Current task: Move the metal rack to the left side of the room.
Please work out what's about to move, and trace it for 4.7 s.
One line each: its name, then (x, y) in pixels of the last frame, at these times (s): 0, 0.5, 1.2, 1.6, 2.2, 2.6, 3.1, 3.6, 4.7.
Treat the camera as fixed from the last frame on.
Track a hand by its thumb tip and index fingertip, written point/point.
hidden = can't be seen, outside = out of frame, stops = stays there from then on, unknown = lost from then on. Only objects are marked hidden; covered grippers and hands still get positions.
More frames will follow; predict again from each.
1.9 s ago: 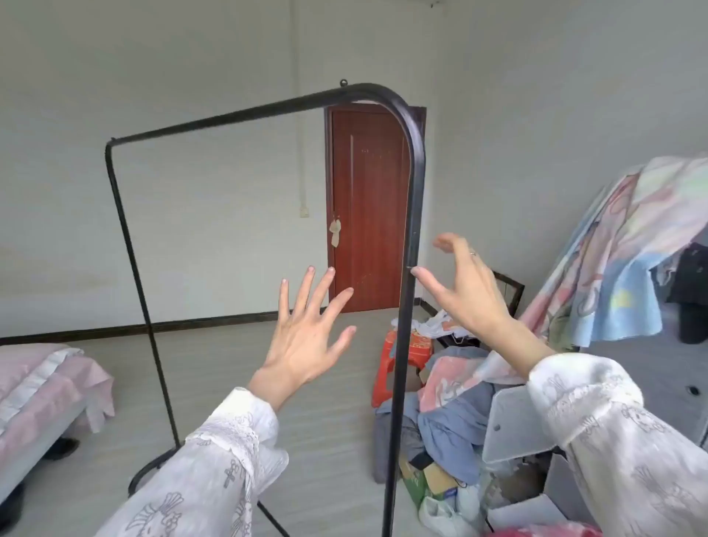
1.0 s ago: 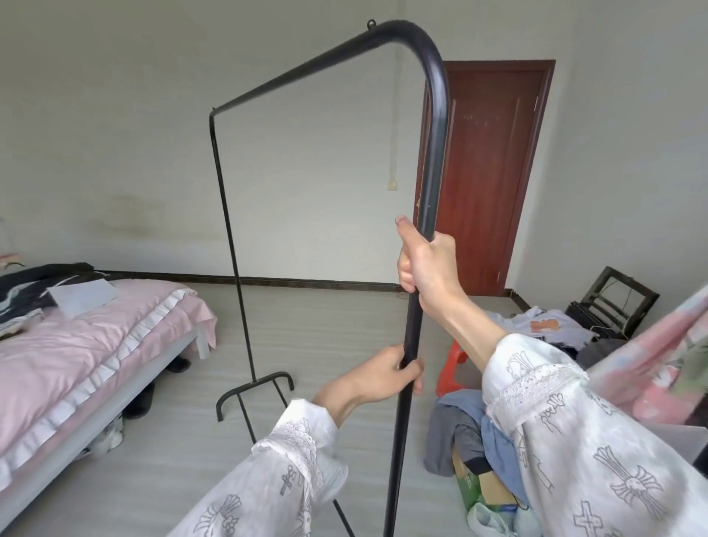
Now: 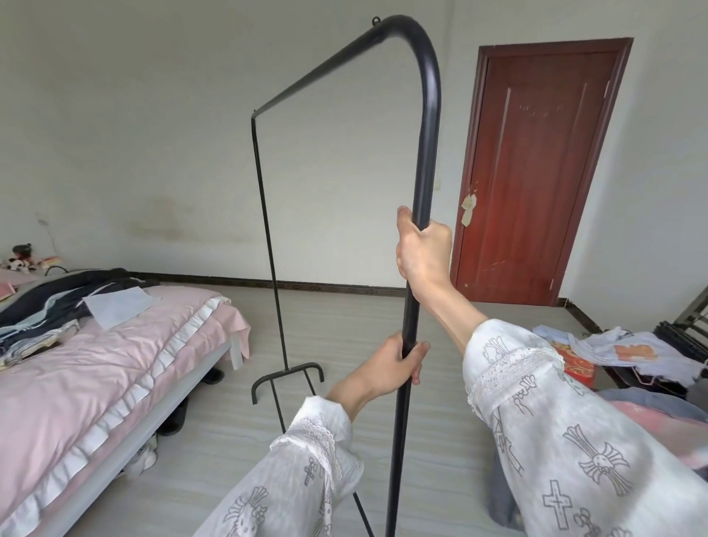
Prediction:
black metal clothes rack: (323, 69) (328, 91) (329, 110) (334, 114) (361, 118) (361, 121) (346, 125) (339, 127) (315, 130)
left hand: (426, 341)/(416, 356) (401, 287)/(393, 296) (385, 246)/(382, 258) (385, 233)/(382, 239) (408, 219)/(407, 222) (404, 214)/(404, 218) (384, 205)/(384, 208) (374, 199)/(374, 203) (347, 192)/(347, 193)
right hand: (400, 210)/(415, 239) (380, 192)/(390, 211) (371, 180)/(377, 192) (373, 176)/(380, 185) (398, 170)/(406, 178) (397, 169)/(403, 176) (374, 169)/(385, 171) (362, 167)/(373, 169) (340, 166)/(346, 165)

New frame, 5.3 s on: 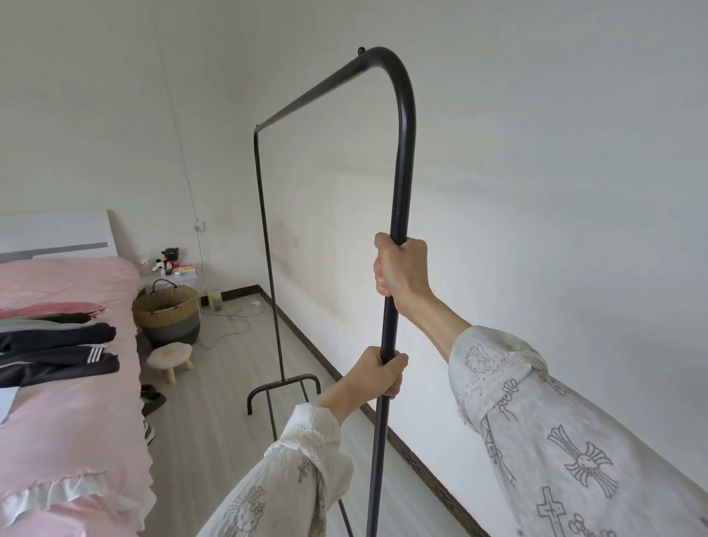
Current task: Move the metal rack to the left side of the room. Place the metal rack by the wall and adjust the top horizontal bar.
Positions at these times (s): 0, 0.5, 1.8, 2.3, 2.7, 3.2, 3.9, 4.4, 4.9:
black metal clothes rack: (316, 91) (332, 105) (322, 122) (309, 125) (302, 127) (296, 126) (299, 132) stops
left hand: (403, 361)/(393, 376) (412, 307)/(405, 313) (391, 246)/(390, 248) (367, 237)/(365, 238) (359, 232)/(356, 235) (353, 235)/(352, 241) (321, 270)/(323, 275) (254, 259)/(260, 258) (234, 217)/(240, 218)
right hand: (379, 249)/(399, 255) (397, 225)/(413, 227) (380, 189)/(388, 198) (357, 184)/(363, 194) (348, 182)/(352, 192) (341, 189)/(347, 198) (338, 255)/(349, 256) (282, 244)/(289, 250) (263, 212)/(271, 217)

